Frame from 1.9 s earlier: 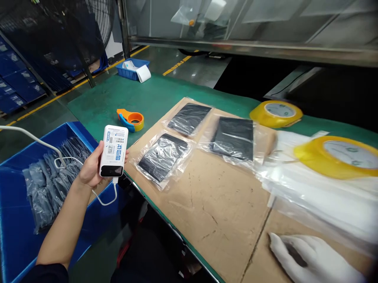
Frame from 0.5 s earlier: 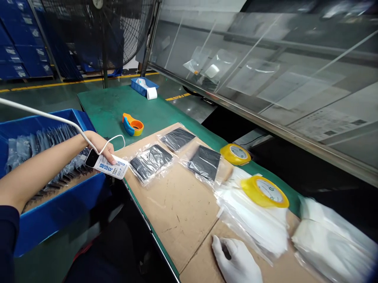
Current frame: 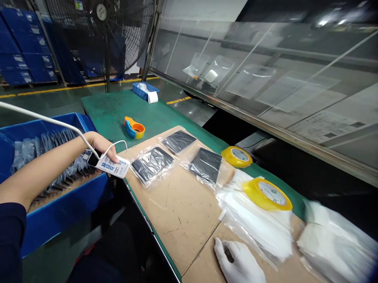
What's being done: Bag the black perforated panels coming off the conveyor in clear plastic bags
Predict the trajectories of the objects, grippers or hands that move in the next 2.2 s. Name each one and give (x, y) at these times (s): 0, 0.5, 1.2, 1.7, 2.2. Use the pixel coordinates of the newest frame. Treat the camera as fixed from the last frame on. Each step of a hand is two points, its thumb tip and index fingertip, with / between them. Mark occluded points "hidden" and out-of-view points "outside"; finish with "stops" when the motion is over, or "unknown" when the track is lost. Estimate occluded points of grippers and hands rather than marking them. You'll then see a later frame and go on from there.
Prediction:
white power bank with cable: (110, 164) (109, 162) (110, 161) (114, 152) (112, 129)
left hand: (118, 165)/(110, 168) (118, 163)/(110, 166) (119, 160)/(115, 164) (124, 147)/(117, 155) (117, 129)/(115, 124)

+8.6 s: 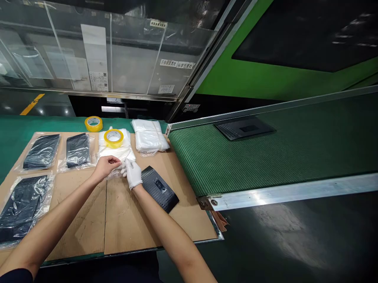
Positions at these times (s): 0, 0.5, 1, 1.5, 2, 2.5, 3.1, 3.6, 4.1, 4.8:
black perforated panel: (159, 188) (159, 188) (159, 188) (147, 186) (130, 177) (129, 170) (124, 157) (119, 140) (68, 132) (78, 177)
clear plastic bag: (116, 156) (116, 159) (116, 160) (116, 162) (116, 158) (113, 163) (117, 162) (114, 157) (88, 170) (78, 212)
left hand: (123, 163)/(120, 163) (116, 155)/(114, 154) (111, 164)/(114, 162) (115, 160)/(116, 161) (112, 165)/(115, 164) (105, 168)/(113, 159) (113, 157)/(120, 151) (112, 147)/(112, 151) (82, 153)/(89, 153) (73, 172)/(88, 167)

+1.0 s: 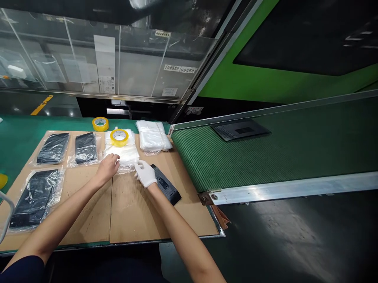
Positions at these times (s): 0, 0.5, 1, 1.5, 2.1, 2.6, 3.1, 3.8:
black perforated panel: (165, 186) (151, 182) (136, 173) (134, 167) (130, 154) (126, 138) (88, 126) (98, 162)
clear plastic bag: (122, 156) (123, 158) (123, 154) (120, 158) (124, 158) (122, 153) (105, 157) (98, 189)
left hand: (118, 161)/(120, 159) (121, 157)/(122, 158) (118, 162)/(121, 161) (112, 164)/(119, 156) (119, 155)/(126, 149) (119, 145)/(119, 148) (96, 146)/(101, 148) (90, 161)/(100, 159)
right hand: (132, 163)/(134, 163) (151, 196)/(151, 179) (132, 184)/(140, 172) (128, 177)/(138, 167) (135, 156)/(136, 159) (115, 164)/(119, 152) unknown

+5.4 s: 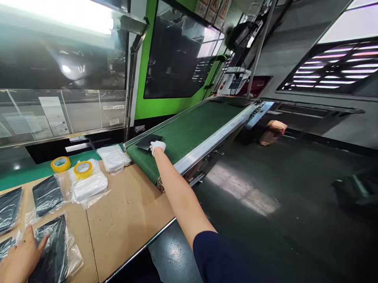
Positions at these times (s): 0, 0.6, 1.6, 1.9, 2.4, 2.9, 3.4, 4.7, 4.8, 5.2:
black perforated panel: (50, 252) (54, 260) stops
black perforated panel: hidden (54, 224) (45, 232) (45, 229) (43, 233) (56, 217) (114, 197) (118, 212) stops

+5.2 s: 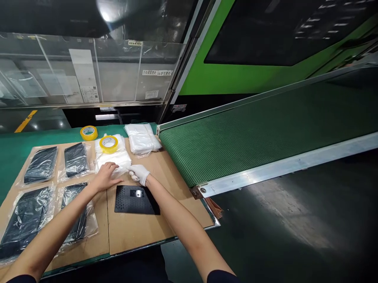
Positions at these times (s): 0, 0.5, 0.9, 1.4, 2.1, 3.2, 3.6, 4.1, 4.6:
black perforated panel: (137, 200) (137, 200) (137, 200) (132, 206) (130, 180) (124, 163) (111, 143) (57, 123) (97, 154)
clear plastic bag: (114, 160) (113, 158) (113, 159) (113, 160) (112, 159) (114, 160) (113, 156) (91, 138) (105, 176)
left hand: (120, 177)/(119, 169) (120, 166)/(116, 168) (114, 159)/(112, 161) (114, 163)/(113, 165) (119, 167)/(116, 168) (112, 161)/(119, 155) (107, 150)/(108, 150) (64, 140)/(70, 134) (86, 169)/(94, 155)
right hand: (123, 165)/(129, 170) (117, 162)/(117, 164) (124, 181)/(127, 169) (143, 227)/(136, 197) (130, 195)/(136, 179) (124, 169)/(127, 166) (108, 177)/(111, 162) unknown

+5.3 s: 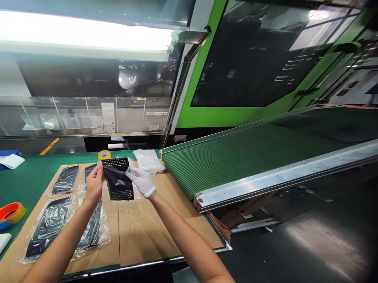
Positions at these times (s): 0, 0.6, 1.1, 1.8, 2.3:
black perforated panel: (119, 178) (107, 185) (105, 188) (103, 193) (84, 217)
clear plastic bag: (121, 183) (107, 188) (106, 190) (103, 195) (85, 220)
left hand: (102, 165)/(106, 164) (91, 166)/(97, 166) unknown
right hand: (126, 173)/(125, 172) (118, 172)/(121, 175) (101, 192)/(104, 188) (106, 192)/(105, 189) (86, 214)/(90, 217)

